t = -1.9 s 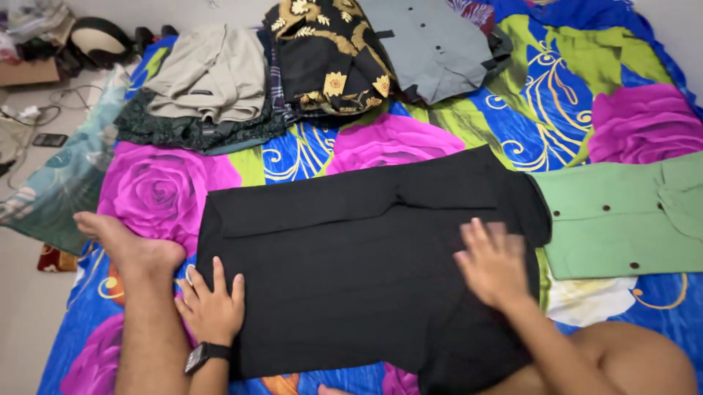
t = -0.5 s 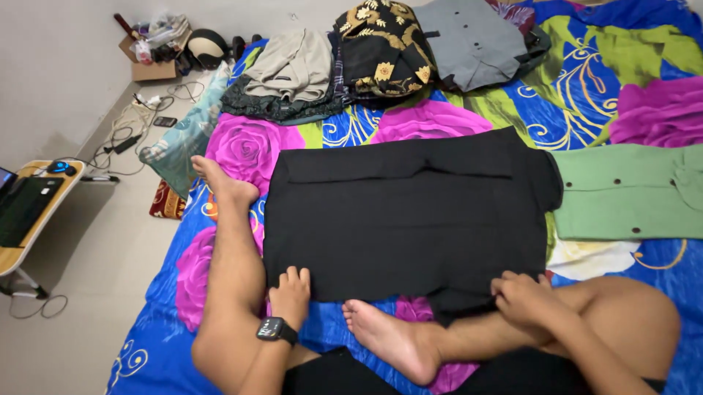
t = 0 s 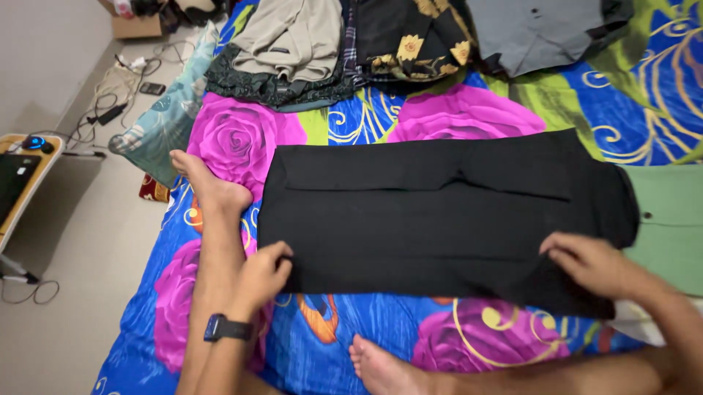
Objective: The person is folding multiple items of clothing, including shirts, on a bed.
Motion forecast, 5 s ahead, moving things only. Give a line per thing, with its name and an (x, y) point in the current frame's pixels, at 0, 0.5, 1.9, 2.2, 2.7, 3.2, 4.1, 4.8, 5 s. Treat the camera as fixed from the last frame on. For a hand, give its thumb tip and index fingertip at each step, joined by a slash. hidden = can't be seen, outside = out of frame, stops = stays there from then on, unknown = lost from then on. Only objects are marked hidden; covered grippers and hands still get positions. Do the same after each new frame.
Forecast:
black button-up shirt: (445, 219) (443, 210) (437, 207) (437, 207) (430, 207) stops
left hand: (286, 261)/(287, 254) (287, 218)/(276, 204) (177, 143)/(173, 155) (167, 146)/(171, 156) (232, 182)/(208, 168) (271, 250)/(273, 243) (340, 240)/(327, 211) (324, 238)/(308, 206) (324, 239)/(307, 207)
right hand: (550, 257)/(544, 253) (536, 222)/(538, 200) (383, 256)/(381, 227) (383, 254)/(381, 225) (385, 254)/(382, 226) (386, 256)/(383, 228) (387, 255)/(384, 227) (327, 252)/(326, 220) (345, 243)/(354, 208)

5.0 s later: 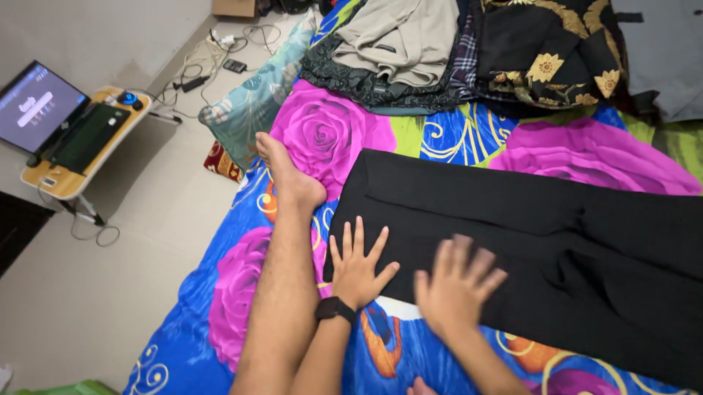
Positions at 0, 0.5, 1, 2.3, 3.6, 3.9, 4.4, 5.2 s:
black button-up shirt: (538, 252) (538, 252) (538, 252) (538, 252) (538, 252) (538, 252) (538, 252) (555, 276)
left hand: (398, 266)/(387, 228) (416, 270)/(418, 239) (395, 260)/(367, 226) (399, 273)/(381, 236) (397, 270)/(381, 234) (391, 270)/(375, 233) (588, 364)/(594, 333) (604, 308)/(642, 291)
right hand: (423, 277)/(439, 240) (442, 294)/(450, 254) (475, 305)/(502, 265) (461, 299)/(491, 259) (534, 336)/(535, 293) (660, 376)/(662, 346) (663, 368)/(676, 346) (699, 360)/outside

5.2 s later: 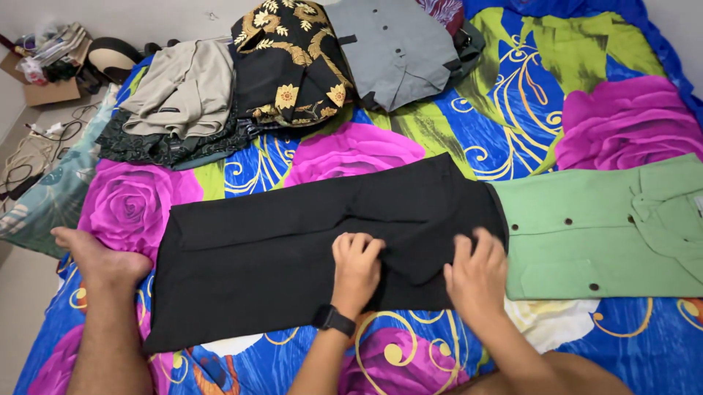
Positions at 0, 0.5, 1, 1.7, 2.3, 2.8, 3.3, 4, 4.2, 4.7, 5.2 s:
black button-up shirt: (335, 247) (333, 245) (327, 244) (327, 244) (327, 244) (327, 244) (327, 244) (327, 244) (320, 252) stops
left hand: (373, 258)/(384, 235) (359, 259)/(363, 246) (376, 296)/(361, 257) (383, 301)/(360, 268) (216, 306)/(199, 289) (225, 288)/(209, 265) (214, 289)/(198, 266) (345, 294)/(337, 266) (370, 275)/(342, 257) (358, 276)/(358, 254) (361, 265)/(360, 254)
right hand: (441, 269)/(453, 246) (439, 270)/(439, 256) (412, 288)/(410, 246) (416, 285)/(416, 245) (416, 281)/(414, 241) (416, 281)/(414, 241) (412, 281)/(410, 240) (408, 282)/(408, 243) (412, 286)/(408, 254) (436, 245)/(445, 228) (440, 233)/(449, 239)

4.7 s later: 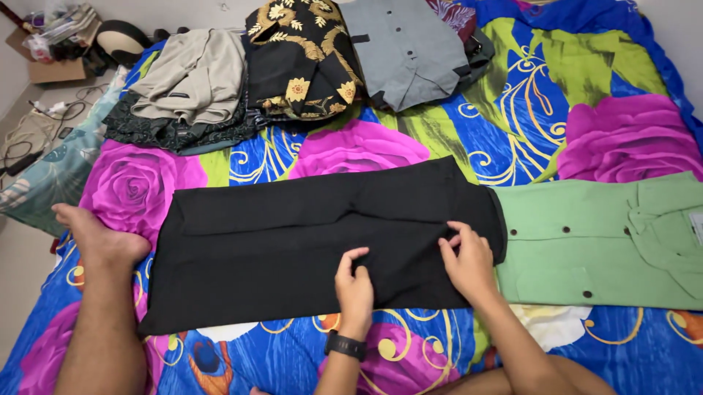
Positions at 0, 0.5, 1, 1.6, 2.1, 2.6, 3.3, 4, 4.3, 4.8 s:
left hand: (363, 269)/(363, 248) (367, 259)/(366, 248) (374, 258)/(369, 249) (383, 267)/(378, 253) (368, 260)/(355, 246) (370, 252)/(356, 246) (373, 248)/(364, 235) (368, 251)/(355, 238) (395, 272)/(396, 248) (399, 280)/(389, 243)
right hand: (441, 242)/(451, 227) (446, 231)/(454, 238) (438, 236)/(452, 231) (407, 261)/(406, 235) (443, 240)/(451, 221) (448, 240)/(457, 218) (450, 232)/(457, 216) (444, 238)/(448, 223) (422, 256)/(419, 241) (409, 267)/(406, 236)

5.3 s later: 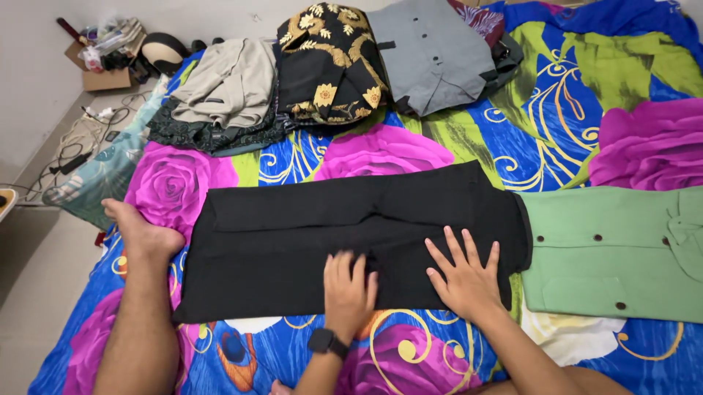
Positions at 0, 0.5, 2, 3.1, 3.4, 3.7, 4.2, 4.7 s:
left hand: (380, 278)/(369, 252) (380, 269)/(376, 248) (387, 238)/(377, 234) (391, 246)/(388, 233) (394, 250)/(391, 238) (385, 248)/(381, 237) (378, 246)/(378, 239) (388, 243)/(386, 237)
right hand: (431, 272)/(429, 240) (435, 270)/(434, 237) (482, 238)/(483, 226) (484, 248)/(492, 230) (473, 256)/(483, 231) (477, 241)/(481, 233) (471, 246)/(468, 233) (464, 240)/(476, 222)

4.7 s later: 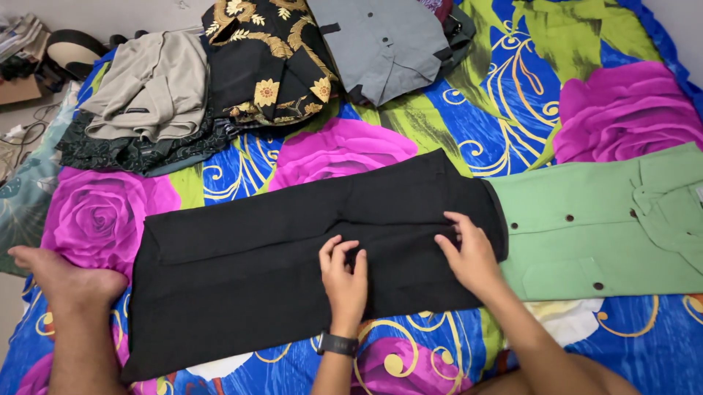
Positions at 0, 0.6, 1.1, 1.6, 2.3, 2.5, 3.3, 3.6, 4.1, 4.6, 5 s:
black button-up shirt: (321, 258) (325, 256) (325, 256) (325, 256) (325, 256) (310, 248) (297, 232) (368, 224) (397, 239) (407, 239) (419, 240)
left hand: (359, 251)/(356, 244) (401, 278)/(405, 255) (406, 276)/(408, 247) (385, 282)/(379, 247) (179, 295)/(131, 297) (177, 298)/(141, 300) (43, 241)/outside (253, 251)/(232, 233) (468, 263)/(461, 236) (398, 191)/(391, 195) (336, 189)/(327, 173)
right hand: (438, 237)/(448, 217) (426, 252)/(427, 242) (411, 268)/(408, 234) (410, 273)/(409, 237) (308, 262)/(313, 237) (188, 245)/(199, 232) (208, 202)/(211, 198) (340, 171)/(328, 165) (452, 169)/(444, 159) (430, 160)/(437, 152) (425, 160)/(432, 161)

